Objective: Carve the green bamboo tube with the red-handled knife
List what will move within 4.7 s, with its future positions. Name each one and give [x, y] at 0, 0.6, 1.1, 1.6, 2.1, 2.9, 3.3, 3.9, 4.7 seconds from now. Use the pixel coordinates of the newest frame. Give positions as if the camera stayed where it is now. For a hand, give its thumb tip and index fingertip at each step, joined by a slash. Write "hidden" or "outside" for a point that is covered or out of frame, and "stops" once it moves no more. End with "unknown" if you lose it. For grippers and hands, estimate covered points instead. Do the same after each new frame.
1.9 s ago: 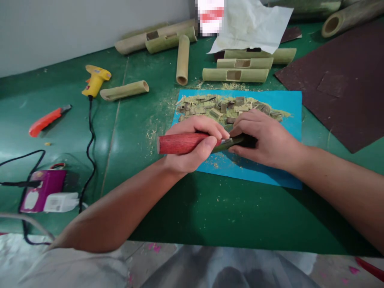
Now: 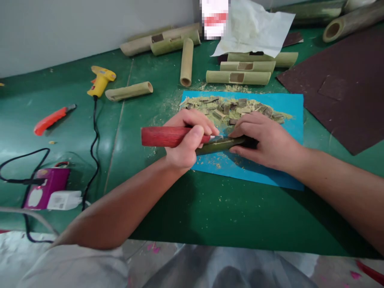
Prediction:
red-handled carving knife: [179, 137] [196, 140] [179, 144] [178, 143] [193, 145] [184, 141] [179, 139] [175, 137] [175, 139]
left hand: [204, 127]/[210, 138] [229, 137]/[227, 143] [213, 135]/[210, 144] [210, 133]/[210, 141] [228, 142]/[226, 146] [216, 132]/[212, 142] [205, 127]/[208, 138] [203, 126]/[202, 137] [204, 129]/[206, 141]

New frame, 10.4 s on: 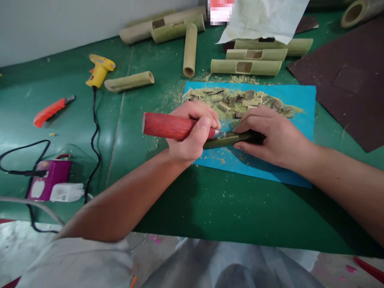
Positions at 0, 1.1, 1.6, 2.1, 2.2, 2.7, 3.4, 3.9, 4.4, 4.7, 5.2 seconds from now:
red-handled carving knife: [179, 128] [179, 130] [177, 135] [186, 139] [186, 139] [193, 144] [179, 139] [175, 112] [212, 72] [253, 67] [262, 112]
dark green bamboo tube: [232, 139] [232, 139] [231, 140] [233, 140] [232, 140] [235, 140] [231, 140] [230, 141] [226, 145] [226, 145] [230, 144]
left hand: [209, 117]/[213, 129] [217, 122]/[213, 134] [214, 126]/[215, 137] [223, 134]/[226, 140] [222, 131]/[226, 137] [231, 140]/[230, 144] [220, 134]/[215, 142] [203, 92]/[208, 110] [258, 94]/[244, 88] [235, 97]/[230, 98] [213, 145]/[216, 140]
right hand: [235, 144]/[236, 139] [236, 144]/[239, 140] [236, 145]/[238, 140] [236, 144]/[239, 140] [236, 144]/[239, 140] [235, 145]/[238, 140] [236, 145]/[238, 140] [235, 144]/[233, 130] [232, 124]/[216, 87] [232, 110]/[239, 87] [239, 125]/[245, 112]

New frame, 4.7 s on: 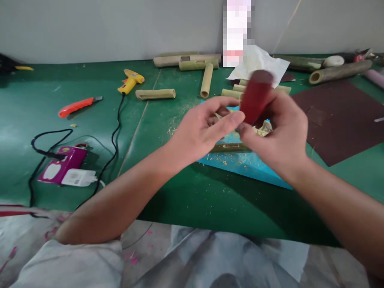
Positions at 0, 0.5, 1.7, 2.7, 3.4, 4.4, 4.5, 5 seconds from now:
red-handled carving knife: [253, 102] [256, 128] [257, 136] hidden [265, 135] [263, 136] [261, 136] [260, 136]
left hand: [243, 116]/[238, 117] [218, 150]/[220, 147] stops
right hand: [239, 124]/[245, 111] [241, 134]/[245, 127] [242, 131]/[243, 139] unknown

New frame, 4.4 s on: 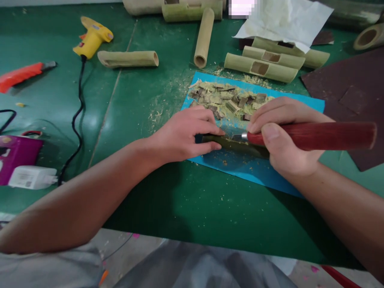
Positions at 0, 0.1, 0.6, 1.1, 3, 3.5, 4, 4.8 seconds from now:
right hand: [261, 129]/[257, 145] [256, 129]/[253, 142] [245, 129]/[251, 144] [259, 133]/[259, 146] [246, 135]/[252, 147] unknown

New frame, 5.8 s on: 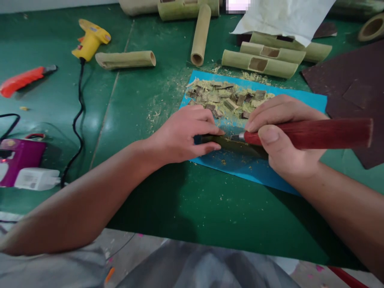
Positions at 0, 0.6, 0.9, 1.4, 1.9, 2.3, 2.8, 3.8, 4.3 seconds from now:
red-handled carving knife: [296, 134] [319, 135] [328, 130] [326, 128] [328, 126] [328, 126] [322, 128] [288, 108] [282, 97]
left hand: [220, 145]/[220, 138] [218, 143]/[221, 137] [218, 144]/[222, 137] [218, 143]/[222, 136] [219, 145]/[222, 137] [219, 144]/[221, 137] [219, 145]/[219, 136] [223, 144]/[220, 140] [231, 149]/[223, 138]
right hand: [254, 131]/[254, 139] [267, 121]/[268, 141] [287, 109]/[279, 137] [300, 100]/[279, 134] [306, 96]/[280, 134] [302, 97]/[281, 133] [283, 115]/[273, 130] [243, 90]/[264, 120] [245, 86]/[263, 112]

